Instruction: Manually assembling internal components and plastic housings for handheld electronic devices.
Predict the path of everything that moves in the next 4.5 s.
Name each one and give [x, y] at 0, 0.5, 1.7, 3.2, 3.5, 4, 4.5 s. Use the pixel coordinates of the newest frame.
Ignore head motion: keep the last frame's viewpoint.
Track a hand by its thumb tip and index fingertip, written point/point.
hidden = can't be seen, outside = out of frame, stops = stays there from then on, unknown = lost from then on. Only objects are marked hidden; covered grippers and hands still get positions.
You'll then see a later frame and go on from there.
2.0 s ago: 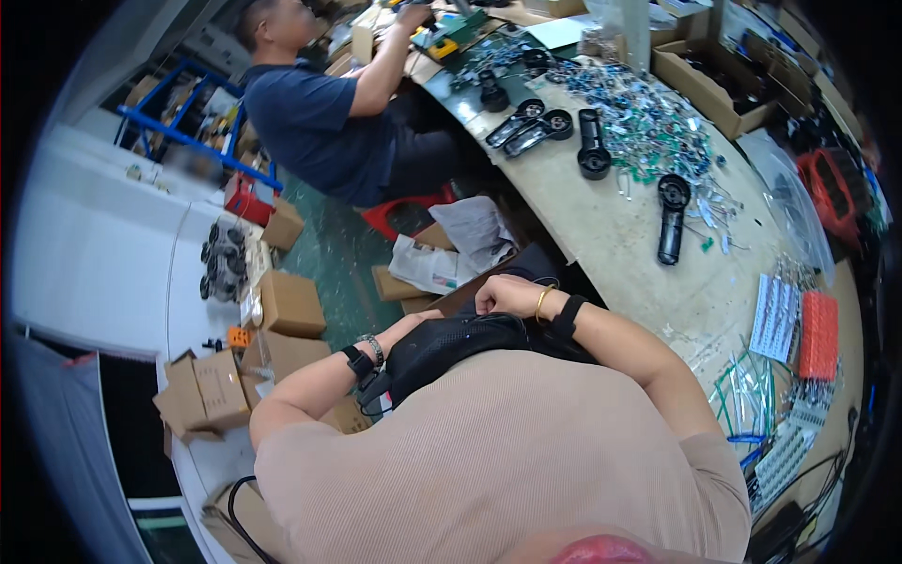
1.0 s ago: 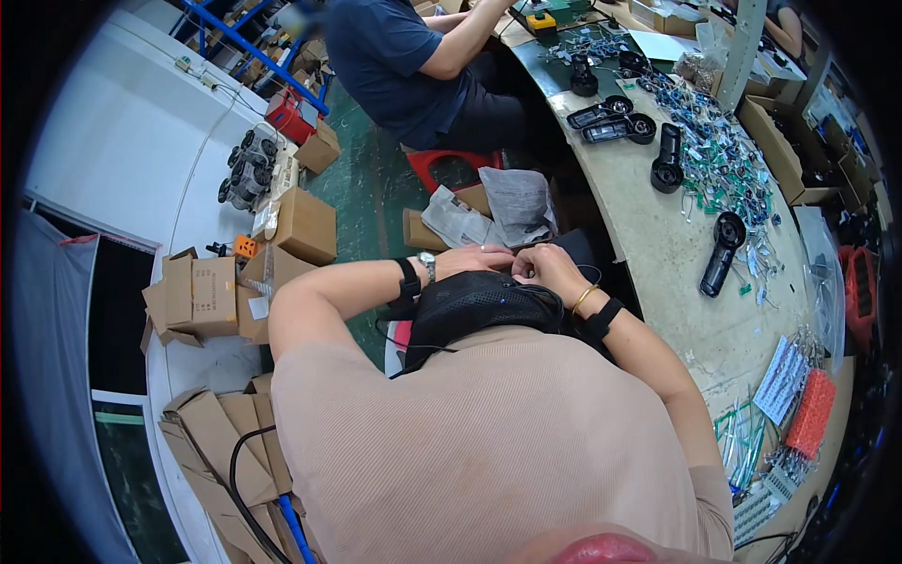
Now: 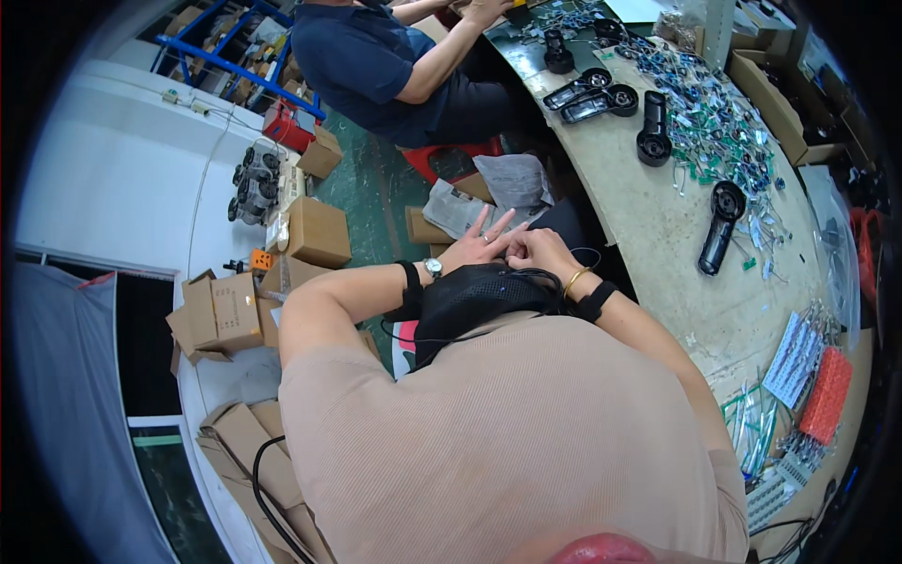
smartphone in a dark case: hidden hidden hidden [423, 162] [463, 168] [505, 179] [514, 189]
left hand: [505, 270]/[524, 249] [490, 283]/[513, 259] [472, 275]/[496, 257] [379, 185]/[384, 186] [430, 193]/[436, 186] [483, 217]/[489, 192] [493, 226]/[500, 196]
right hand: [511, 260]/[516, 255] [507, 261]/[507, 260] [459, 307]/[453, 290] [517, 206]/[505, 211] [516, 149]/[493, 163] [546, 145]/[529, 166] [549, 150]/[536, 171]

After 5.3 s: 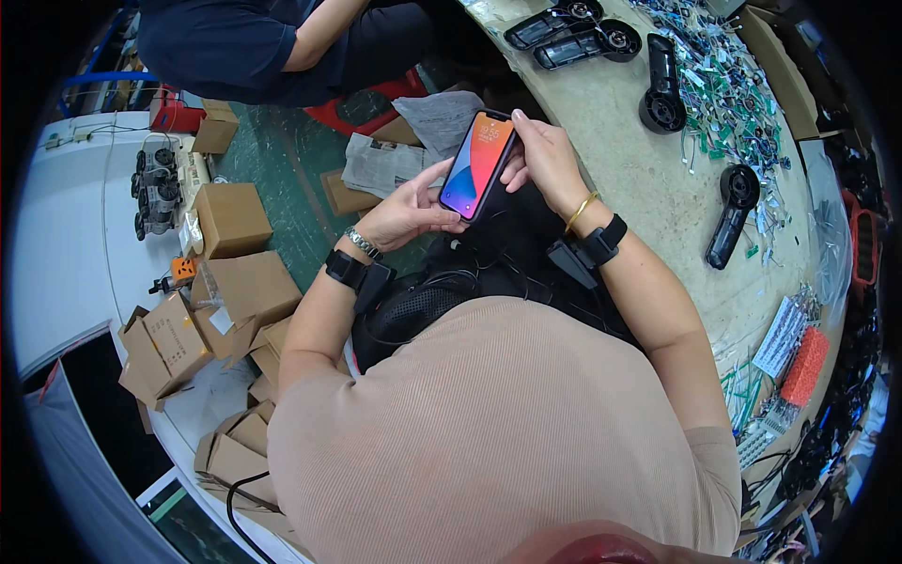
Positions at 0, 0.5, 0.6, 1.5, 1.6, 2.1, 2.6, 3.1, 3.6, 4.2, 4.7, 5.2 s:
smartphone in a dark case: [476, 166] [488, 159] [489, 159] [477, 182] [478, 182] [479, 181] [476, 187] [476, 184] [478, 179] [476, 175] [471, 183] [470, 187]
left hand: [456, 212]/[460, 164] [459, 199]/[467, 156] [459, 202]/[469, 159] [440, 139]/[452, 143] [431, 141]/[445, 142] [443, 168]/[451, 147] [443, 142]/[451, 147] [442, 185]/[443, 152] [462, 228]/[444, 140] [478, 230]/[443, 132] [450, 169]/[441, 124] [441, 156]/[447, 133]
right hand: [515, 112]/[502, 140] [533, 96]/[513, 123] [533, 96]/[513, 121] [506, 116]/[491, 145] [508, 112]/[491, 144] [509, 112]/[493, 139] [501, 118]/[490, 148] [505, 115]/[491, 143] [511, 111]/[491, 135] [512, 109]/[493, 136] [506, 115]/[491, 145] [500, 119]/[485, 148]

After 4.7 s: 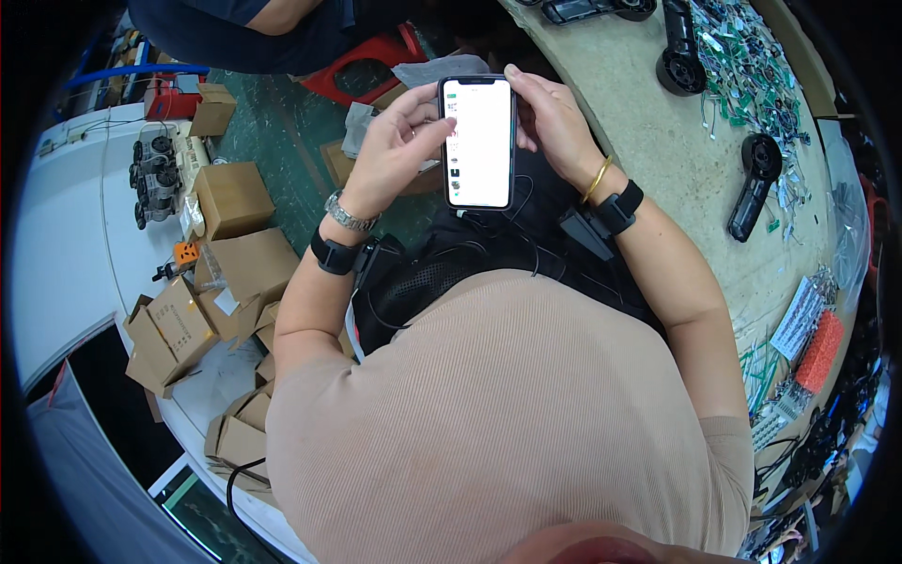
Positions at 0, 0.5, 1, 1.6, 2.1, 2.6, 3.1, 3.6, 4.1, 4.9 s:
smartphone in a dark case: [476, 142] [475, 147] [474, 150] [475, 152] [477, 152] [474, 145] [475, 146] [476, 147] [473, 147] [457, 119]
left hand: [454, 128]/[442, 83] [443, 115]/[449, 92] [460, 109]/[458, 99] [434, 119]/[439, 92] [442, 123]/[441, 93] [487, 140]/[457, 79] [443, 123]/[434, 92] [455, 132]/[448, 94] [464, 134]/[450, 96] [415, 118]/[429, 89]
right hand: [512, 70]/[497, 102] [506, 74]/[491, 106] [504, 78]/[489, 110] [503, 78]/[488, 109] [504, 76]/[487, 108] [507, 75]/[493, 108] [507, 74]/[493, 107] [508, 73]/[493, 106] [507, 76]/[494, 108] [493, 89]/[477, 57]

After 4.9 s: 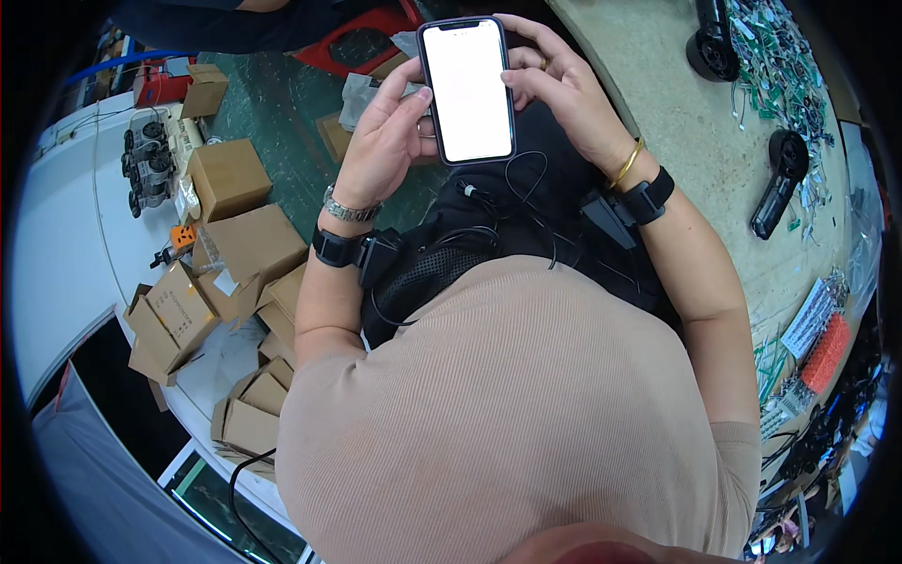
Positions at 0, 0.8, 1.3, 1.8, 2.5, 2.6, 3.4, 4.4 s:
smartphone in a dark case: [468, 92] [465, 116] stops
left hand: [420, 90]/[434, 58] [419, 72]/[441, 78] [415, 83]/[441, 77] [432, 89]/[438, 66] [404, 84]/[420, 45] stops
right hand: [511, 59]/[491, 23] [505, 70]/[484, 45] [506, 71]/[486, 47] [506, 69]/[486, 46] [481, 118]/[478, 37] [481, 118]/[478, 37] [486, 101]/[481, 44] [478, 115]/[468, 44]

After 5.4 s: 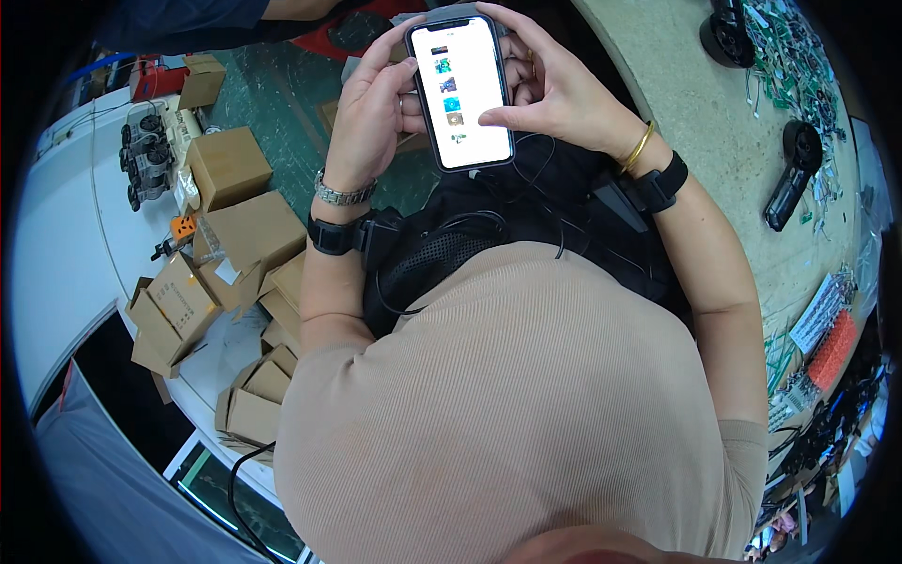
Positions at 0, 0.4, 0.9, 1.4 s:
right hand: [488, 121]/[475, 10] [488, 90]/[478, 14] [488, 104]/[479, 15] [489, 97]/[480, 25]

